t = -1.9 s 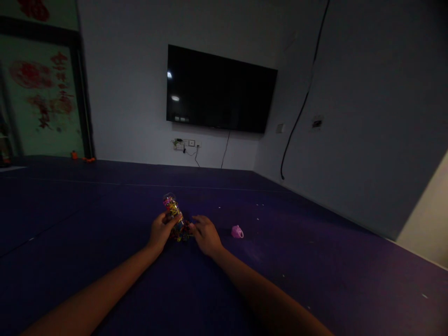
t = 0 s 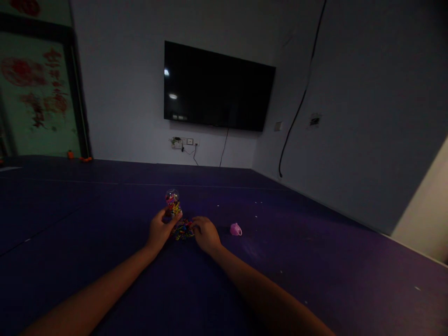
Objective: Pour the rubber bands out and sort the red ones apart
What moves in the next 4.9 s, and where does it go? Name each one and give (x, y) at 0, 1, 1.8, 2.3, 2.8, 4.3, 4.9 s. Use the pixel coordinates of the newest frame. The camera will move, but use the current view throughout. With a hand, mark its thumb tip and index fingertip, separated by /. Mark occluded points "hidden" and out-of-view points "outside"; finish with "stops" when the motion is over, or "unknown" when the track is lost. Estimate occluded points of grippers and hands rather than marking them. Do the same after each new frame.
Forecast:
right hand: (196, 229)/(188, 230) (193, 231)/(182, 224) (186, 238)/(182, 217) (184, 238)/(181, 221) (186, 236)/(182, 225) (183, 241)/(181, 216) (182, 241)/(179, 220)

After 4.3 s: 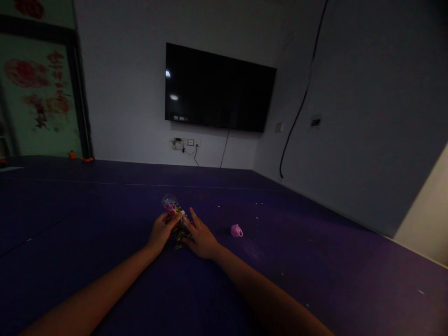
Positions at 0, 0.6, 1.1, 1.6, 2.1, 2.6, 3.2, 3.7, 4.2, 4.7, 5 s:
right hand: (183, 242)/(181, 216) (183, 242)/(180, 221) (184, 237)/(180, 227) (190, 230)/(183, 229) (182, 243)/(182, 216) (183, 242)/(182, 219) (185, 235)/(184, 224) (187, 232)/(182, 220) (182, 242)/(182, 216) (182, 242)/(180, 221) (184, 240)/(180, 224)

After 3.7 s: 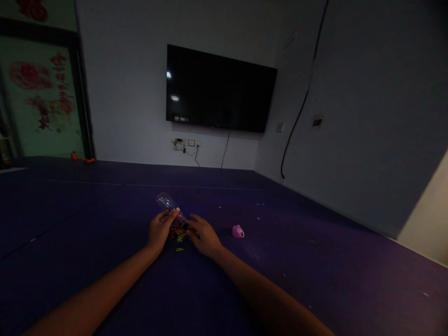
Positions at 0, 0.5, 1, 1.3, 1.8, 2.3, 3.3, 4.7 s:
left hand: (179, 211)/(176, 213) (186, 218)/(185, 218) (182, 215)/(180, 216) (179, 212)/(176, 212) (180, 213)/(175, 210) (182, 214)/(182, 216) (180, 213)/(177, 215) (174, 209)/(177, 213)
right hand: (188, 232)/(183, 221) (183, 243)/(183, 216) (183, 242)/(181, 221) (185, 241)/(181, 225) (189, 233)/(183, 222) (182, 244)/(182, 217) (183, 242)/(181, 222) (191, 228)/(186, 221)

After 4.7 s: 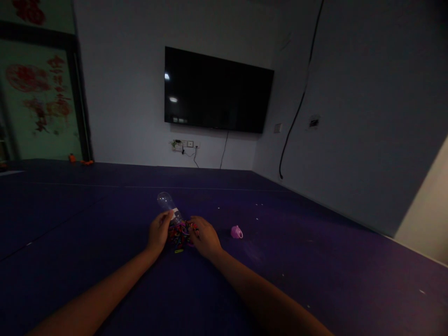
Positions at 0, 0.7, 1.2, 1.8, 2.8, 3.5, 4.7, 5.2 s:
clear plastic bottle: (170, 208) (202, 215) (216, 210) (218, 208) (219, 211) stops
bunch of colorful rubber bands: (181, 233) (189, 232) (190, 234) (187, 230) (184, 223) stops
left hand: (173, 211)/(176, 215) (193, 235)/(194, 229) (199, 251)/(199, 230) (190, 239)/(187, 221) (187, 226)/(186, 235) (163, 210)/(173, 228) (158, 207)/(168, 219) (169, 210)/(174, 218)
right hand: (190, 230)/(185, 223) (199, 220)/(202, 207) (210, 213)/(226, 201) (212, 213)/(220, 201) (195, 221)/(188, 232) (189, 224)/(185, 235) (195, 223)/(193, 234) (187, 232)/(185, 242)

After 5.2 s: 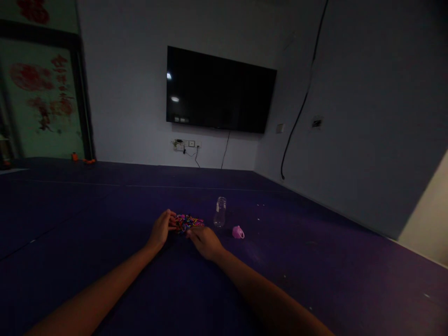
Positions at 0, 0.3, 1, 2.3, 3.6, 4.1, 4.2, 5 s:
left hand: (171, 209)/(175, 217) (169, 209)/(174, 216) (168, 240)/(174, 240) (171, 243)/(175, 239) (171, 243)/(176, 237) (167, 241)/(174, 243) stops
right hand: (188, 232)/(187, 241) (187, 234)/(192, 245) (180, 247)/(189, 254) (181, 245)/(189, 251) (182, 242)/(178, 233) stops

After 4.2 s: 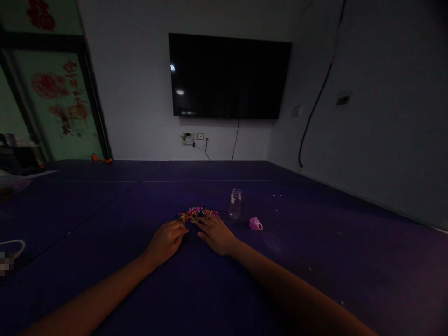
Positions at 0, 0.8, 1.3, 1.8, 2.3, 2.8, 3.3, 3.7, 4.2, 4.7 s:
right hand: (198, 235)/(193, 224) (199, 235)/(193, 225) (200, 233)/(194, 224) (199, 235)/(194, 229) (199, 234)/(194, 226) (196, 238)/(189, 227) (195, 242)/(187, 230) (193, 246)/(190, 246) (200, 232)/(196, 222) (209, 222)/(206, 224)

